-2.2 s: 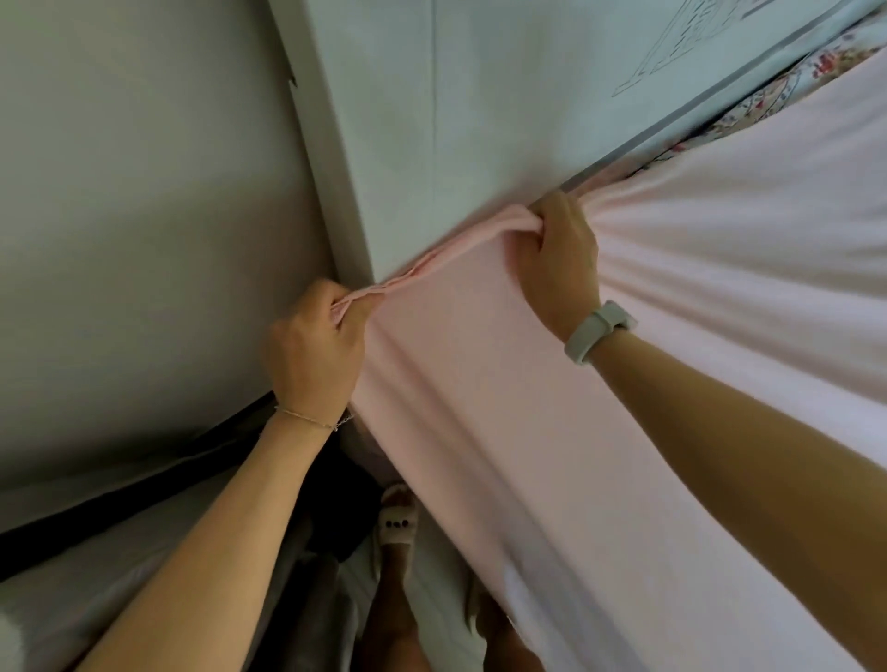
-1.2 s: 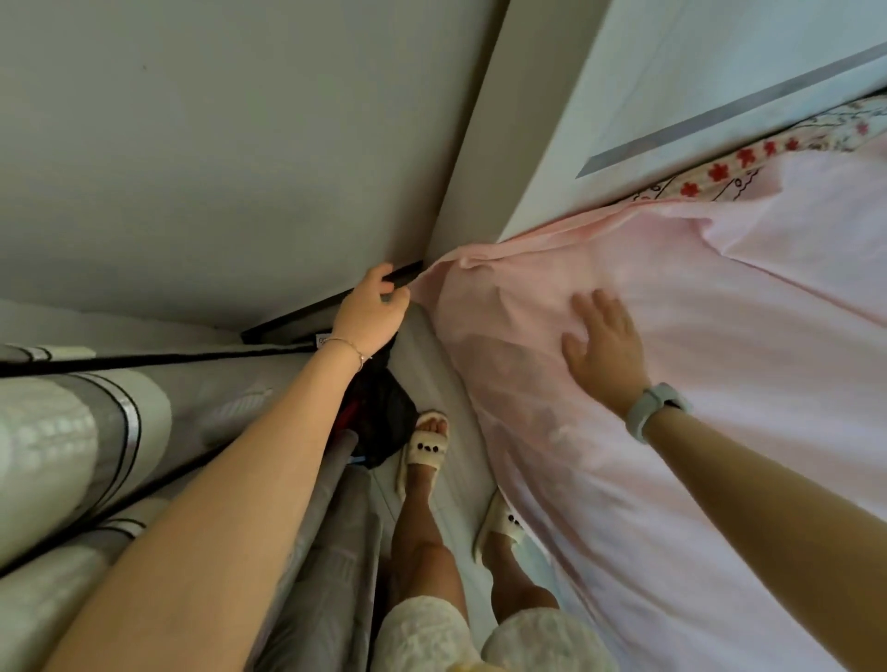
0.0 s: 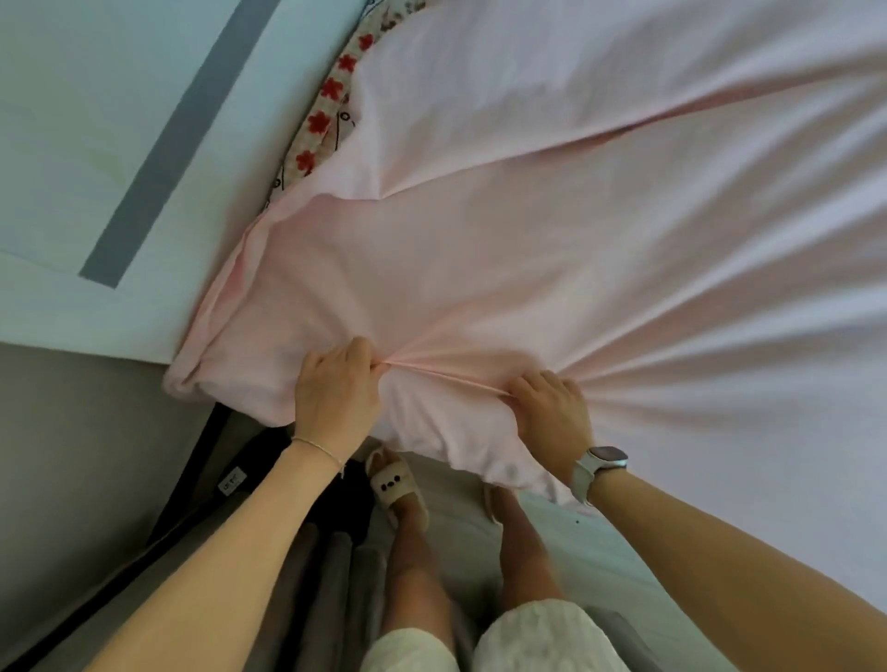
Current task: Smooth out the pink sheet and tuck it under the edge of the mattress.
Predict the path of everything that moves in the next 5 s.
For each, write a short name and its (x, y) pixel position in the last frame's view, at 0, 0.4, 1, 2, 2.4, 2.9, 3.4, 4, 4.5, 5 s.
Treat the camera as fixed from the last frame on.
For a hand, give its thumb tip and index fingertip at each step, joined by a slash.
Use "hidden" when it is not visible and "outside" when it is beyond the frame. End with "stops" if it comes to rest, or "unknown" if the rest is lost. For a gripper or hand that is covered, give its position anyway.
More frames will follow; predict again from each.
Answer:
pink bed sheet: (596, 236) (609, 258) (598, 178) (519, 185) (516, 227) (499, 224) (521, 220) (623, 249) (745, 305) (745, 299)
left hand: (373, 377)/(362, 377) (305, 330)/(288, 333) (328, 164)/(330, 179) (285, 263)/(263, 255) (214, 342)/(215, 346) (237, 364)/(199, 369) (254, 297)/(253, 290) (427, 362)/(413, 308) (661, 465)/(645, 429) outside
right hand: (508, 401)/(515, 403) (453, 374)/(445, 374) (428, 171)/(417, 134) (407, 181)/(398, 185) (410, 316)/(396, 299) (337, 301)/(312, 275) (318, 222)/(298, 209) (568, 440)/(572, 391) (725, 510)/(713, 474) outside

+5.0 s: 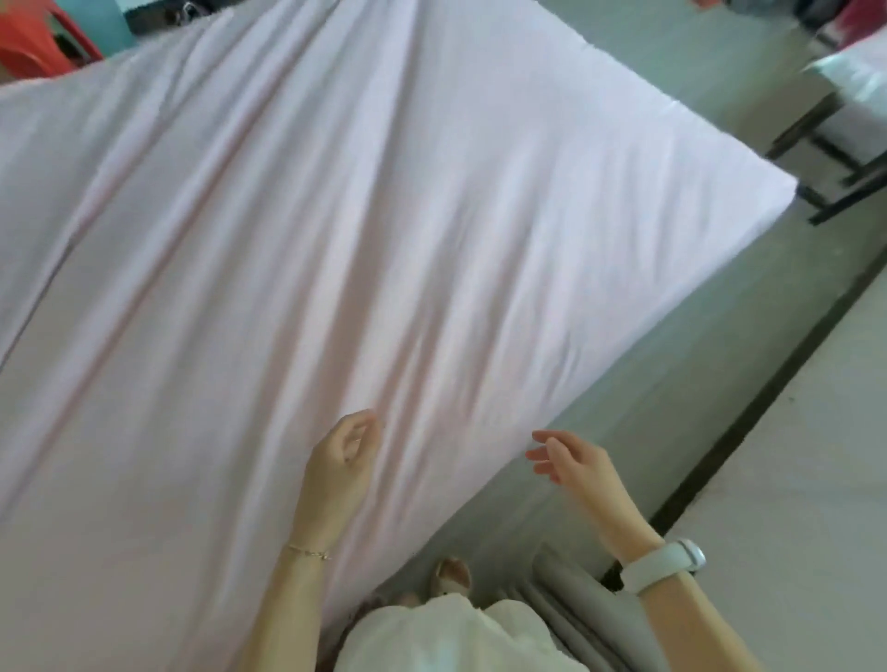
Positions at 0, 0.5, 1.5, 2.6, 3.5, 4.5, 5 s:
left hand: (387, 416)/(393, 405) (636, 262)/(648, 258) (870, 100)/(878, 99) outside outside outside outside
right hand: (555, 440)/(533, 434) (799, 361)/(775, 355) outside outside outside outside outside

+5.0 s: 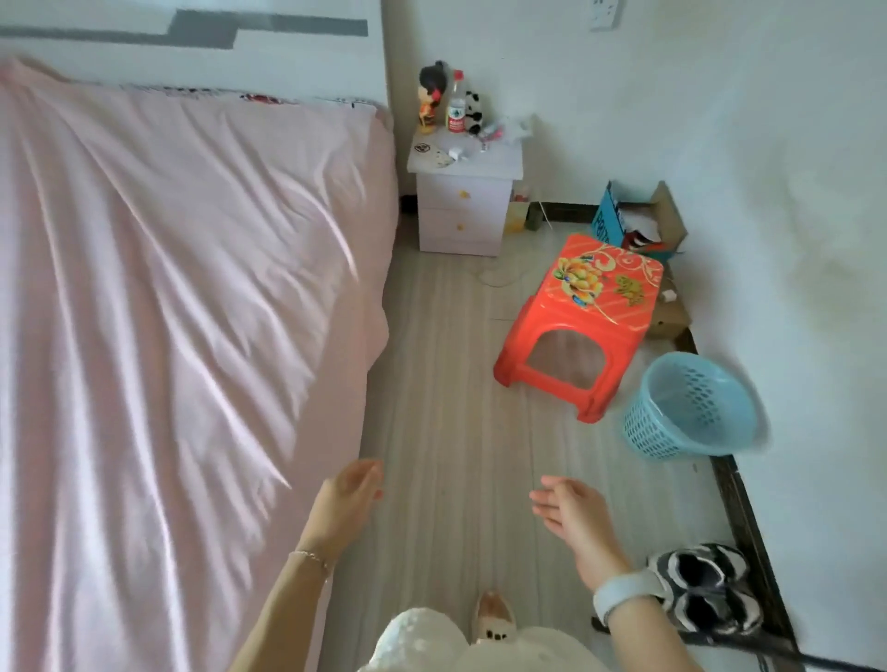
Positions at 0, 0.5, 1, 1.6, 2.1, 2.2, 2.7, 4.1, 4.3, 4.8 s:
pink bed sheet: (159, 333) (159, 333) (159, 333) (159, 333) (280, 140) (285, 127) (310, 60) (314, 126) (319, 124) (295, 108)
left hand: (377, 464)/(389, 465) (332, 264)/(338, 265) (346, 157)/(351, 164) (355, 116)/(351, 122) (357, 131)/(341, 134) (364, 116)/(344, 122) (391, 59)/(388, 71) (372, 149)/(356, 149) (371, 149)/(357, 147) (364, 133)/(355, 133)
right hand: (551, 482)/(532, 475) (444, 247)/(432, 245) (432, 152)/(423, 152) (385, 92)/(381, 101) (369, 107)/(371, 110) (372, 92)/(376, 93) (406, 21)/(409, 28) (397, 92)/(390, 93) (401, 99)/(395, 101) (397, 102)/(391, 106)

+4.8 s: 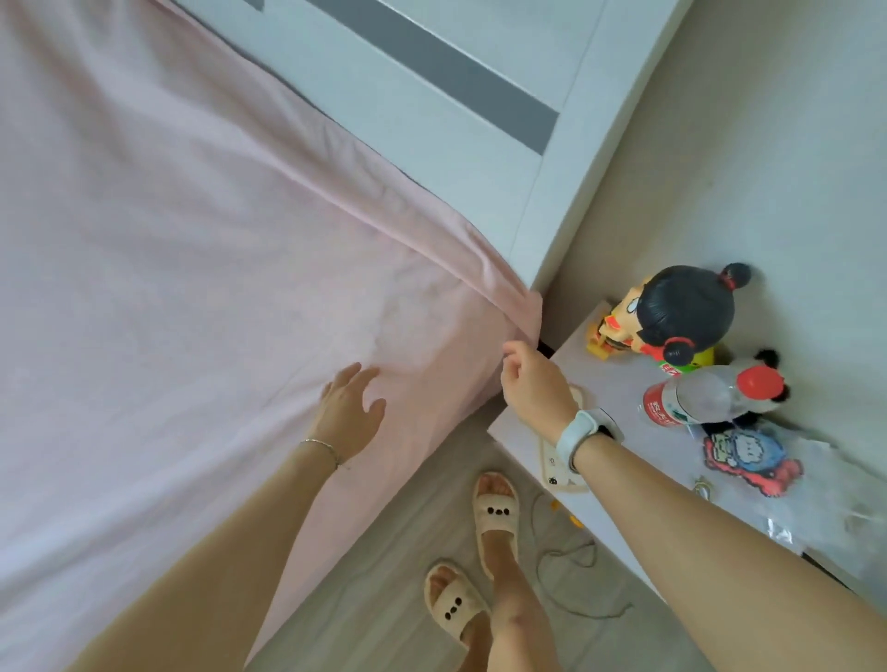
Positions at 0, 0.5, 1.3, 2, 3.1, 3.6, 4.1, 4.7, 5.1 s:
pink bed sheet: (222, 305) (222, 305) (200, 189) (292, 230) (299, 200) (301, 253) (303, 262) (307, 253) (299, 252)
left hand: (380, 398)/(376, 366) (261, 260)/(258, 239) (364, 243)/(371, 215) (412, 224)/(414, 232) (410, 168)/(416, 172) (421, 251)/(431, 233) (441, 292)/(460, 251) (430, 287)/(447, 256) (405, 205)/(414, 200)
right hand: (512, 360)/(503, 341) (388, 199)/(395, 187) (385, 180)/(388, 171) (458, 243)/(483, 240) (464, 208)/(465, 222) (466, 276)/(468, 275) (470, 277)/(477, 268) (471, 270)/(465, 290) (488, 266)/(468, 283)

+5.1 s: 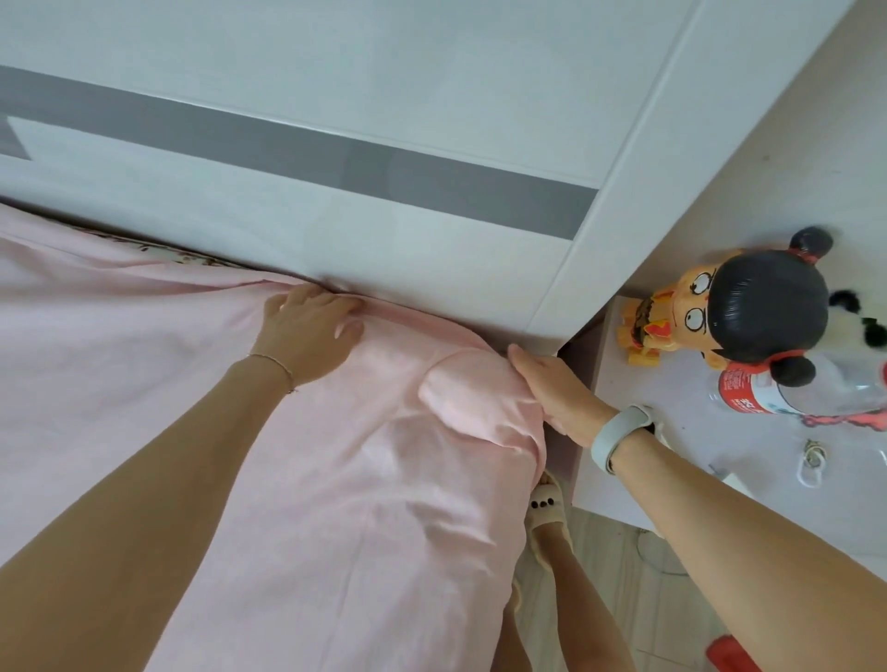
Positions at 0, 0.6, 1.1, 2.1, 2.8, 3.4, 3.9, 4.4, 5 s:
pink bed sheet: (263, 457) (261, 463) (219, 501) (268, 490) (276, 469) (260, 475) (252, 459) (237, 435) (115, 397)
left hand: (360, 315)/(363, 297) (407, 371)/(378, 356) (376, 356)/(342, 362) (397, 317)/(386, 286) (458, 381)/(449, 321) (436, 419)/(434, 376) (444, 404)/(428, 372) (319, 314)/(311, 309) (89, 248)/(117, 226)
right hand: (501, 345)/(486, 375) (509, 365)/(510, 352) (528, 342)/(526, 358) (578, 330)/(579, 347) (550, 364)/(553, 348) (454, 355)/(445, 350) (488, 369)/(495, 408) (405, 337)/(399, 327) (218, 254)/(239, 250)

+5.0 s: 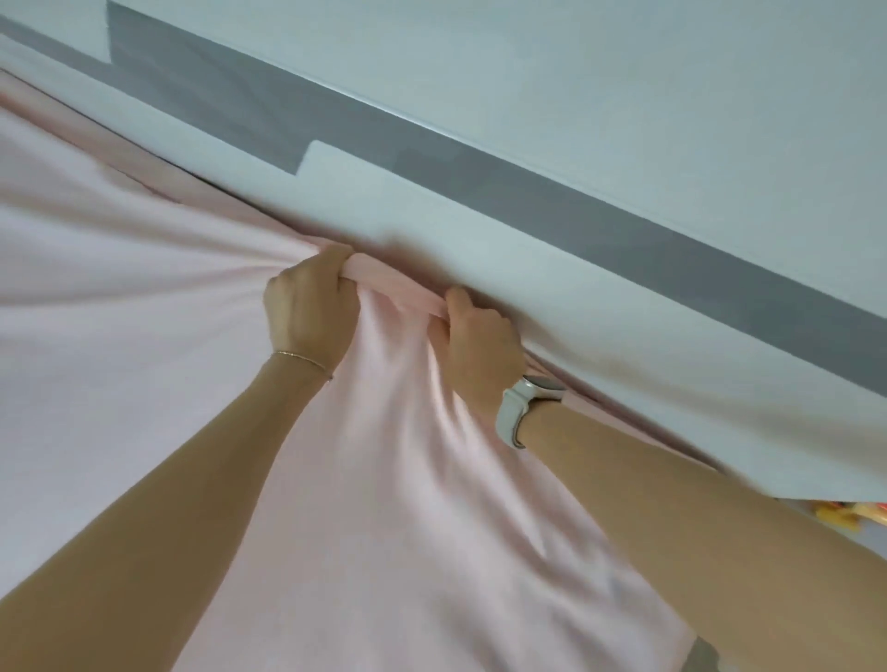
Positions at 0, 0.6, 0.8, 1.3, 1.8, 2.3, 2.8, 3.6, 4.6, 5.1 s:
pink bed sheet: (305, 430) (338, 431) (345, 428) (308, 435) (269, 450) (260, 450) (271, 443) (287, 438) (328, 434) (341, 444)
left hand: (329, 276)/(346, 254) (417, 354)/(431, 335) (423, 368)/(439, 345) (389, 413)/(400, 385) (379, 398)/(390, 387) (381, 397)/(390, 387) (380, 404)/(395, 381) (390, 330)/(391, 332) (434, 286)/(436, 258) (445, 339)/(473, 321)
right hand: (435, 304)/(448, 301) (461, 388)/(475, 356) (452, 368)/(477, 364) (455, 346)/(446, 361) (372, 363)/(381, 373) (400, 370)/(401, 383) (424, 403)/(425, 408) (433, 387)/(426, 384) (472, 406)/(485, 367) (441, 393)/(474, 382)

